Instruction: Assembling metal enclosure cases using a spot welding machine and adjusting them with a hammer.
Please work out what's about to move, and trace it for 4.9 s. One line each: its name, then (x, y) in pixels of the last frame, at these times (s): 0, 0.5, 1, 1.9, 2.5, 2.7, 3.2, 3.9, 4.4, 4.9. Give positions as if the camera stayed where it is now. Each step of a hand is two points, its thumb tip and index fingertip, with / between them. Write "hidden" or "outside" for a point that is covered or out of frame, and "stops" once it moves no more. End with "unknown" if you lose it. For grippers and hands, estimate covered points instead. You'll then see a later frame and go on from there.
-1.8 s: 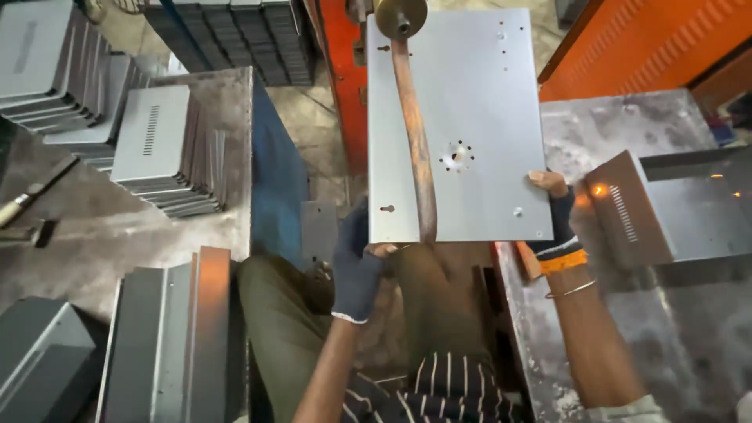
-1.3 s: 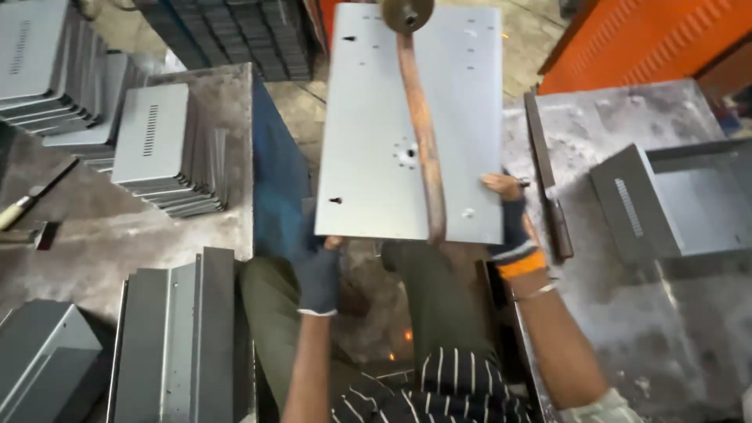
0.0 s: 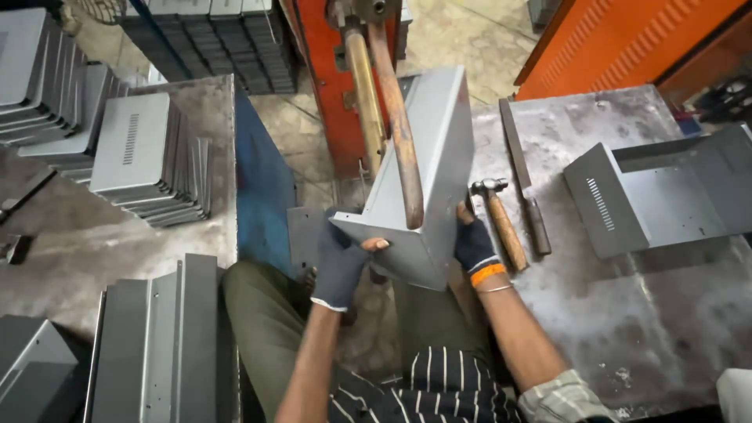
grey metal enclosure case: (414, 176) (403, 180) (398, 179) (407, 192) (416, 201) (417, 191) (472, 197) (499, 180) (504, 195) (487, 167)
ball-peen hammer with wooden handle: (502, 223) (502, 222) (493, 282) (479, 313) (505, 192) (505, 196) (506, 218) stops
left hand: (383, 239)/(359, 222) (367, 258)/(341, 234) (372, 262)/(341, 242) (379, 269)/(357, 250) (392, 249)/(333, 219) (387, 243)/(339, 207) (395, 227)/(367, 167) (404, 232)/(382, 173) (406, 252)/(386, 193) (394, 206)/(372, 154)
right hand: (469, 204)/(464, 204) (463, 200)/(480, 185) (480, 274)/(491, 255) (473, 299)/(461, 298) (493, 171)/(503, 164) (480, 137)/(488, 114) (448, 169)/(463, 172) (456, 155)/(480, 166) (455, 167)/(482, 184) (440, 137)/(470, 154)

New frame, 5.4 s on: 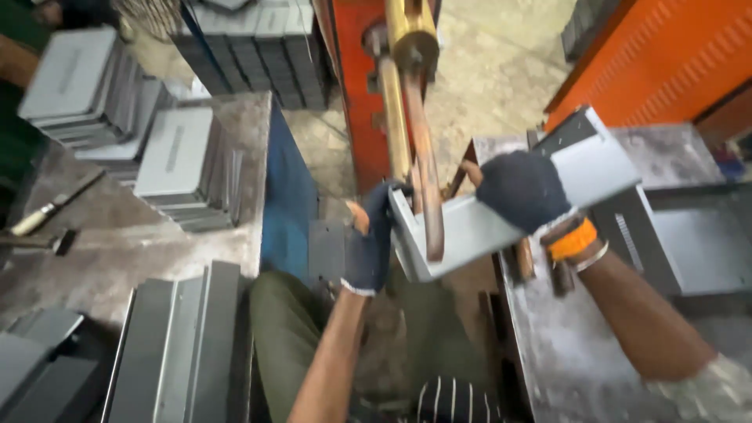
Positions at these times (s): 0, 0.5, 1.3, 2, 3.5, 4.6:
grey metal enclosure case: (513, 202) (518, 254) (374, 326) (316, 204) (327, 193) (337, 212)
left hand: (364, 199)/(402, 190) (344, 234)/(396, 229) (389, 265)/(372, 291) (392, 197)/(372, 204) (408, 193)/(385, 195) (410, 201)/(392, 204)
right hand: (462, 176)/(494, 192) (466, 213)/(495, 227) (510, 286)/(485, 251) (425, 257)/(437, 210) (455, 220)/(441, 192) (488, 227)/(447, 216)

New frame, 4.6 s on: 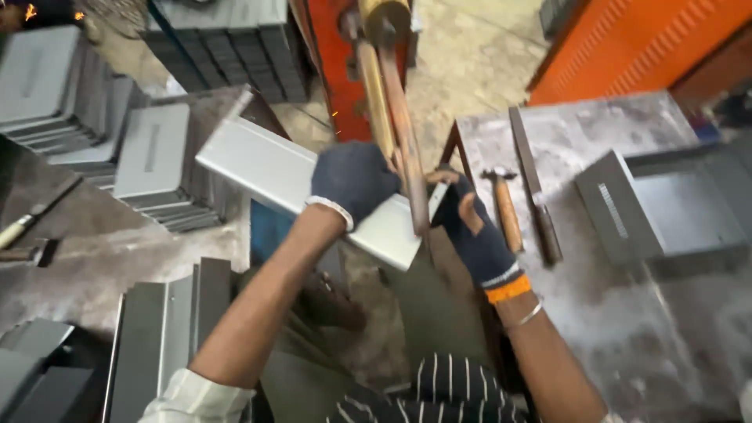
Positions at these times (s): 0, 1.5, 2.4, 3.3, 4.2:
grey metal enclosure case: (317, 182) (732, 160) (738, 167) hidden hidden
grey folded metal enclosure body: (165, 323) (165, 323) (165, 323) (178, 283) (257, 141)
grey vented end panel: (153, 149) (153, 149) (153, 149) (153, 149) (150, 130)
left hand: (394, 172)/(376, 176) (644, 241)/(652, 228) (393, 224)/(390, 218) (227, 271)/(226, 269) (176, 160)/(107, 155)
right hand: (471, 195)/(431, 186) outside (421, 250)/(428, 244) (249, 278)/(213, 238) (285, 212)/(322, 171)

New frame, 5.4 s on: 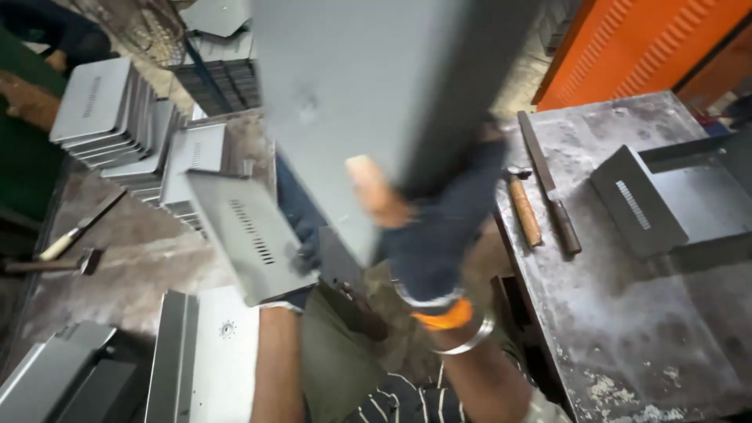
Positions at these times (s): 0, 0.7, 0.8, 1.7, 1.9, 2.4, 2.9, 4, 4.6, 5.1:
grey folded metal enclosure body: (382, 106) (565, 132) (520, 153) (480, 186) (479, 185) (488, 174) (501, 137) (493, 122) stops
grey vented end panel: (249, 235) (343, 233) (341, 232) (392, 257) (393, 248) (400, 238) (396, 193) (397, 179) stops
left hand: (272, 223)/(294, 232) (361, 230)/(385, 214) (361, 232)/(385, 213) (370, 239)/(399, 238) (370, 231)/(397, 222) (436, 284)/(393, 226) (432, 232)/(392, 195) (458, 238)/(393, 179) stops
right hand: (359, 161)/(433, 117) (584, 193)/(565, 167) (549, 213)/(533, 187) (481, 274)/(483, 253) (475, 280)/(482, 253) (487, 268)/(485, 245) (500, 199)/(483, 194) (499, 184)/(483, 174) stops

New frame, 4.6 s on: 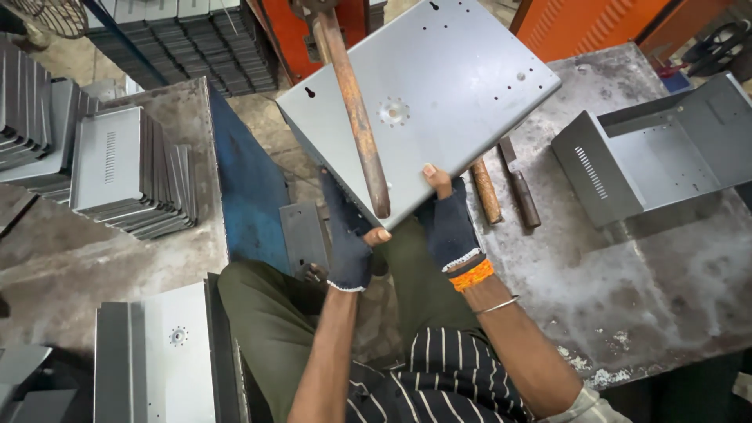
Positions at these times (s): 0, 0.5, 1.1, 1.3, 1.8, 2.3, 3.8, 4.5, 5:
grey folded metal enclosure body: (417, 103) (421, 98) (412, 100) (412, 100) (412, 105) (421, 109) (436, 126) stops
grey vented end panel: (323, 168) (325, 164) (320, 166) (320, 167) (321, 171) (331, 176) (435, 233) stops
left hand: (391, 233)/(328, 168) (393, 232)/(329, 165) (390, 232)/(326, 166) (390, 232)/(327, 166) (390, 234)/(324, 169) (351, 240)/(326, 172) (339, 217)/(355, 190) (336, 221)/(352, 194) (338, 223)/(354, 198)
right hand: (432, 168)/(421, 161) (437, 165)/(421, 160) (429, 165)/(418, 157) (430, 165)/(413, 159) (432, 168)/(413, 166) (424, 192)/(428, 169) (522, 162)/(510, 158) (515, 157)/(491, 159) (515, 160)/(490, 162)

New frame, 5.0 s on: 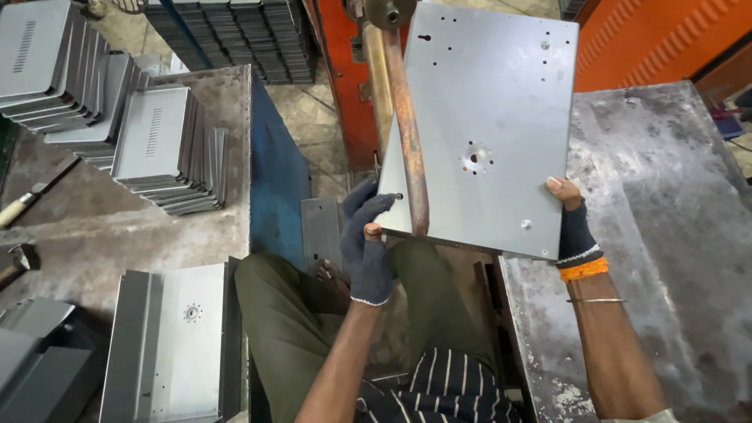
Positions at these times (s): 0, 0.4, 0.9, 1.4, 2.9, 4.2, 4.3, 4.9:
ball-peen hammer with wooden handle: (515, 208) (515, 208) (515, 208) (515, 208) (515, 208) (511, 302) (528, 297) (560, 278)
grey folded metal enclosure body: (482, 135) (482, 136) (481, 120) (477, 121) (374, 122) (370, 171) (370, 167) (373, 166)
grey vented end panel: (464, 247) (464, 249) (484, 231) (477, 232) (357, 225) (370, 264) (370, 261) (375, 259)
left hand: (373, 224)/(388, 200) (376, 229)/(388, 203) (424, 231)/(404, 190) (411, 232)/(367, 183) (254, 202)/(275, 181) (271, 217)/(308, 211) (271, 214)/(306, 215) (275, 210)/(311, 212)
right hand: (552, 181)/(525, 179) (550, 189)/(522, 180) (559, 144)/(523, 136) (541, 157)/(507, 153) (438, 159)/(420, 158) (513, 295)/(520, 281) (525, 292)/(532, 273) (547, 295)/(557, 257)

